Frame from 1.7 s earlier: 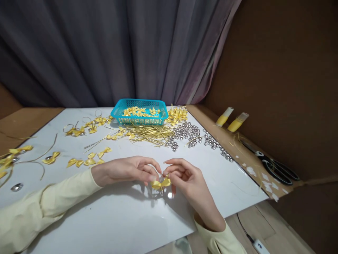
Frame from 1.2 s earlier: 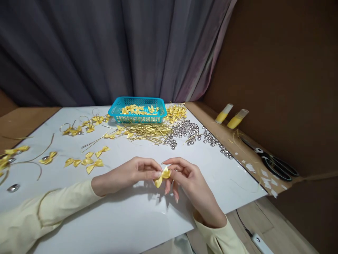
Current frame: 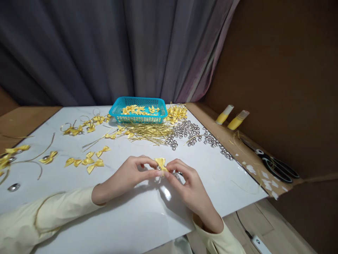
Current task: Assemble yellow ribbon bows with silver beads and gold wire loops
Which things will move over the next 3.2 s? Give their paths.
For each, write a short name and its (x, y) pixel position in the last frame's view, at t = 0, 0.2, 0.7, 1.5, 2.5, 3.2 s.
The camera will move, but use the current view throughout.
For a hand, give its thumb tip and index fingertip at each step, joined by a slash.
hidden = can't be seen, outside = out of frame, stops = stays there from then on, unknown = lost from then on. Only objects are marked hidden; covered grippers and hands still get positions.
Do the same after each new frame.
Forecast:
yellow ribbon bow with silver bead and gold wire loop: (161, 165) (162, 167) (160, 167) (153, 165) (165, 171) hidden
left hand: (163, 172)/(160, 173) (162, 171)/(162, 172) (159, 167)/(160, 169) (152, 165)/(155, 163) (159, 169)/(164, 173) (158, 177)/(162, 178)
right hand: (165, 171)/(163, 177) (166, 171)/(164, 178) (168, 172)/(166, 173) (170, 169)/(172, 160) (171, 167)/(173, 158) (175, 94)/(175, 96)

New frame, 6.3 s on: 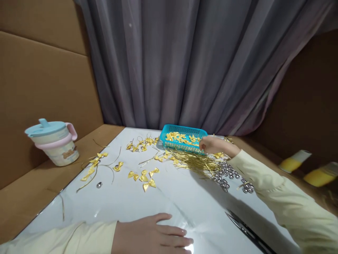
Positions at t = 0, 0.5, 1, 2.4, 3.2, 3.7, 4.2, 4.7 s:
thin gold wire strand: hidden hidden hidden hidden hidden (207, 206) (204, 202) (206, 199)
left hand: outside/(196, 252) outside outside/(194, 242) (175, 217)/(172, 219) (166, 225)/(164, 217) (210, 206)/(207, 220) (210, 198)/(202, 211) (213, 208)/(207, 214)
right hand: (193, 136)/(193, 134) (209, 162)/(202, 165) unknown

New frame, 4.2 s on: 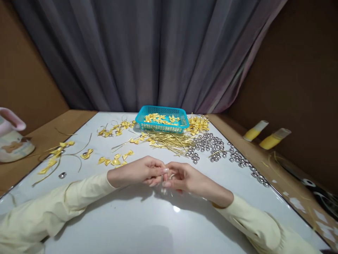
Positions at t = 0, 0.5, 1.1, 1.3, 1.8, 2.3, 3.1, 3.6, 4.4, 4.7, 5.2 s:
thin gold wire strand: (168, 174) (172, 172) (171, 164) (170, 169) (173, 176) (174, 169) (173, 168) stops
left hand: (172, 170)/(165, 183) (175, 178)/(171, 184) (169, 162)/(175, 165) (170, 166)/(178, 171) (174, 181)/(177, 181) (175, 171)/(174, 179) (171, 166)/(172, 172) (170, 166)/(171, 171) (166, 173)/(176, 164) (158, 172)/(171, 165) (167, 172)/(172, 173)
right hand: (164, 184)/(162, 175) (175, 173)/(173, 176) (181, 167)/(177, 172) (180, 172)/(181, 183) (178, 173)/(183, 183) (174, 173)/(170, 175) (173, 168)/(177, 178) (179, 170)/(177, 175) (177, 172)/(172, 177) (177, 171)/(172, 177) (177, 169)/(173, 174)

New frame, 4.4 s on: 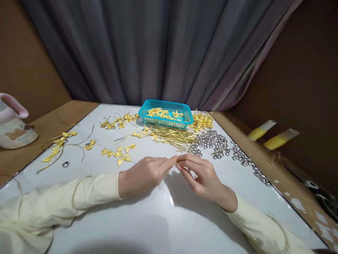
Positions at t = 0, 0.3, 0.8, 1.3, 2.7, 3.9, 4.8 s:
thin gold wire strand: (176, 162) (175, 162) (174, 163) (175, 163) (177, 165) (177, 168) (179, 175)
left hand: (170, 168)/(179, 159) (162, 166)/(175, 160) (170, 167)/(175, 168) (175, 165)/(176, 171) (176, 166)/(180, 173) (176, 167)/(176, 170) (175, 169)/(176, 171)
right hand: (181, 167)/(176, 172) (181, 166)/(176, 172) (180, 164)/(176, 169) (179, 162)/(176, 168) (183, 162)/(179, 169) (178, 167)/(179, 175) (185, 176)/(170, 172)

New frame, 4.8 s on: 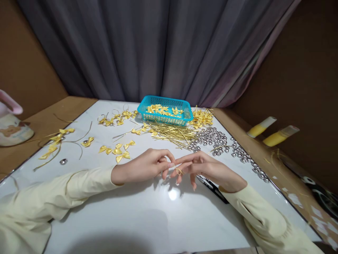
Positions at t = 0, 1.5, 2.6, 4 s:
thin gold wire strand: (178, 171) (183, 163) (185, 153) (174, 177)
left hand: (175, 165)/(175, 168) (170, 156)/(172, 153) (169, 154)/(172, 152) (170, 153)/(172, 151)
right hand: (185, 172)/(169, 168) (185, 164)/(185, 163) (185, 154)/(183, 168) (177, 182)/(174, 187)

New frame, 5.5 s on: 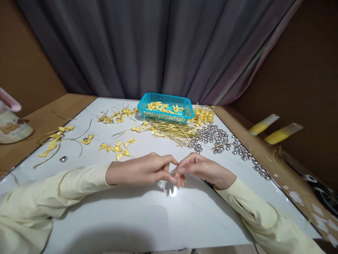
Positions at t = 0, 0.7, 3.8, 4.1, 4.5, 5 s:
thin gold wire strand: (173, 171) (176, 172) (163, 216) stops
yellow ribbon bow: (136, 129) (136, 129) (132, 129) (139, 134) (161, 178) (175, 167)
left hand: (175, 178)/(179, 172) (171, 174)/(169, 184) (137, 131)/(139, 130) (146, 138)/(146, 143) (170, 173)/(167, 181) (169, 165)/(172, 174)

